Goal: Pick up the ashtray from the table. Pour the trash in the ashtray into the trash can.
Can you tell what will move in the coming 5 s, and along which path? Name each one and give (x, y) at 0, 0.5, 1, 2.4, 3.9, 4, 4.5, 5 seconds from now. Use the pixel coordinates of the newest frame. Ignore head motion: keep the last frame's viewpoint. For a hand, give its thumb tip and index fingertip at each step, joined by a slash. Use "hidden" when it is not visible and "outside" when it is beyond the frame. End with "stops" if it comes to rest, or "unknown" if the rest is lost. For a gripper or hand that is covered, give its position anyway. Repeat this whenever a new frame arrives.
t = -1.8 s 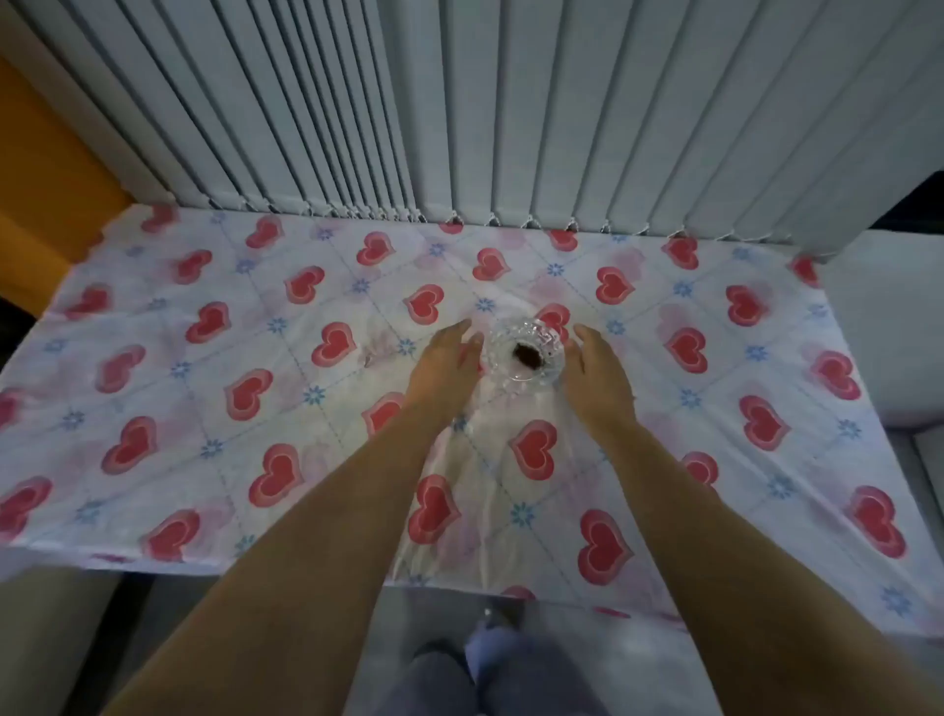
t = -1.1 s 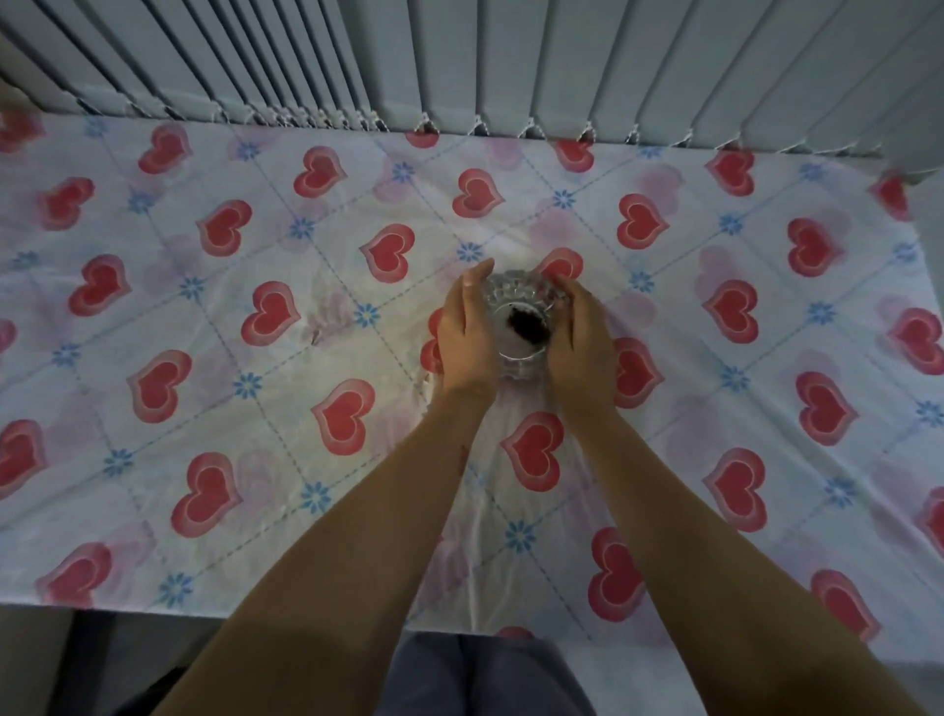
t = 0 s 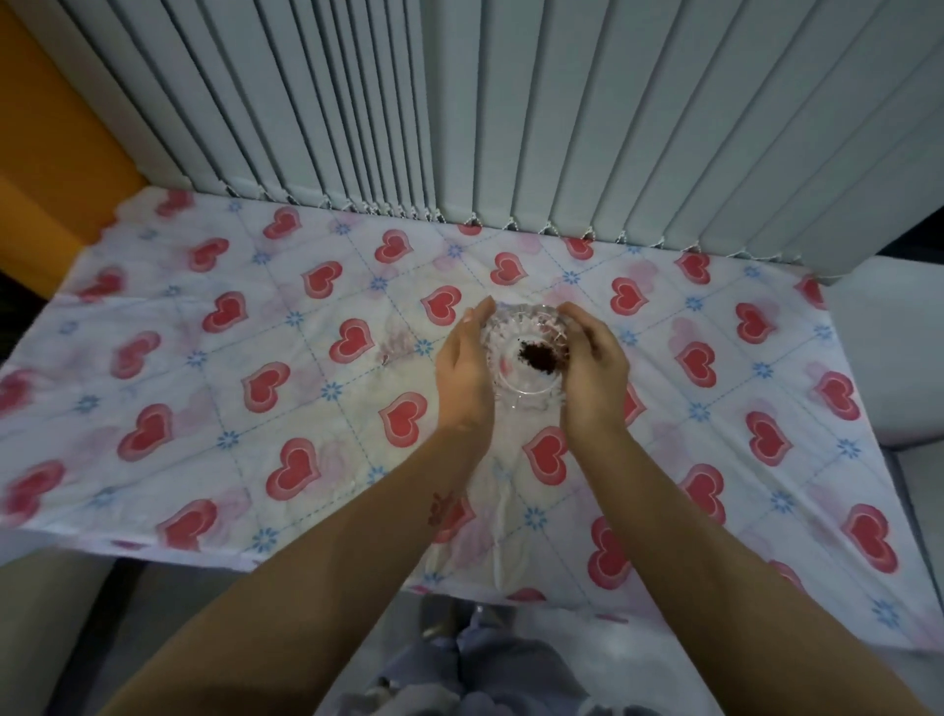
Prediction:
clear cut-glass ashtray: (527, 356) (416, 403) (266, 615) outside outside outside outside outside
left hand: (472, 317)/(494, 299) (347, 376)/(369, 351) (153, 652)/(177, 592) outside outside outside outside outside
right hand: (566, 323)/(558, 304) (449, 362)/(434, 343) (283, 549)/(256, 530) outside outside outside outside outside

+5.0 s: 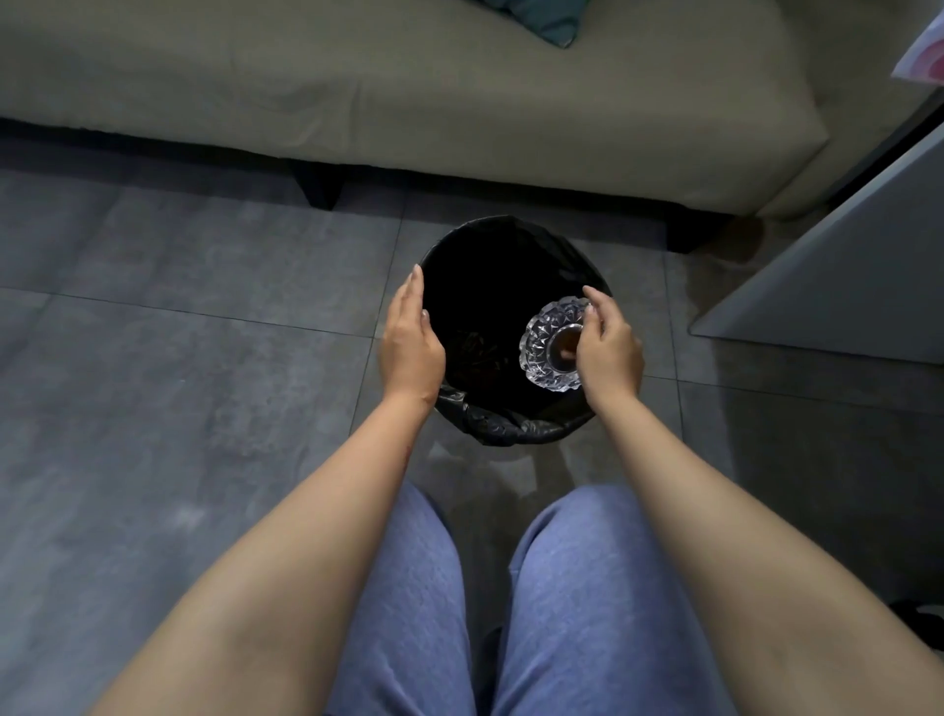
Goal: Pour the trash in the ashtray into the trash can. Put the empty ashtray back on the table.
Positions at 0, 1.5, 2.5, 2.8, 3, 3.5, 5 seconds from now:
clear cut-glass ashtray: (562, 345) (557, 344) (510, 331) (508, 337) (518, 322) outside hidden
left hand: (420, 312)/(410, 266) (408, 327)/(383, 288) (461, 282)/(481, 275) (456, 293)/(482, 287) (463, 275)/(485, 269) unknown
right hand: (594, 308)/(587, 288) (594, 309)/(579, 296) (559, 306)/(549, 292) (554, 317)/(549, 295) (569, 302)/(560, 274) outside unknown

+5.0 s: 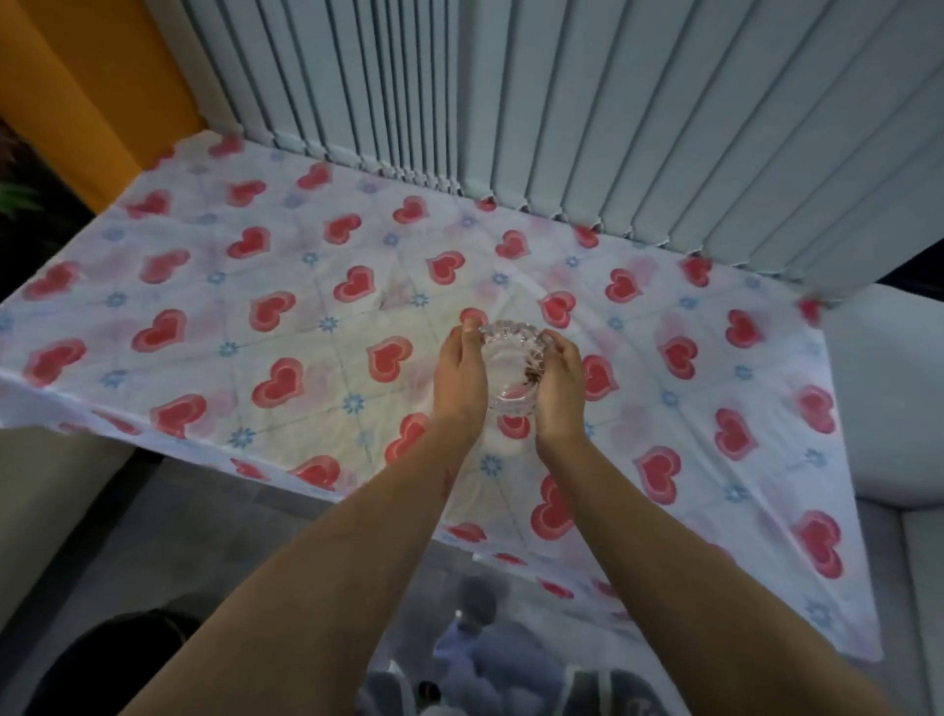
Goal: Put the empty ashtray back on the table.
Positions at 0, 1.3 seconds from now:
clear cut-glass ashtray: (510, 368) (528, 335)
left hand: (473, 320)/(486, 321) (521, 325)/(499, 299)
right hand: (548, 344)/(540, 333) (562, 337)/(572, 325)

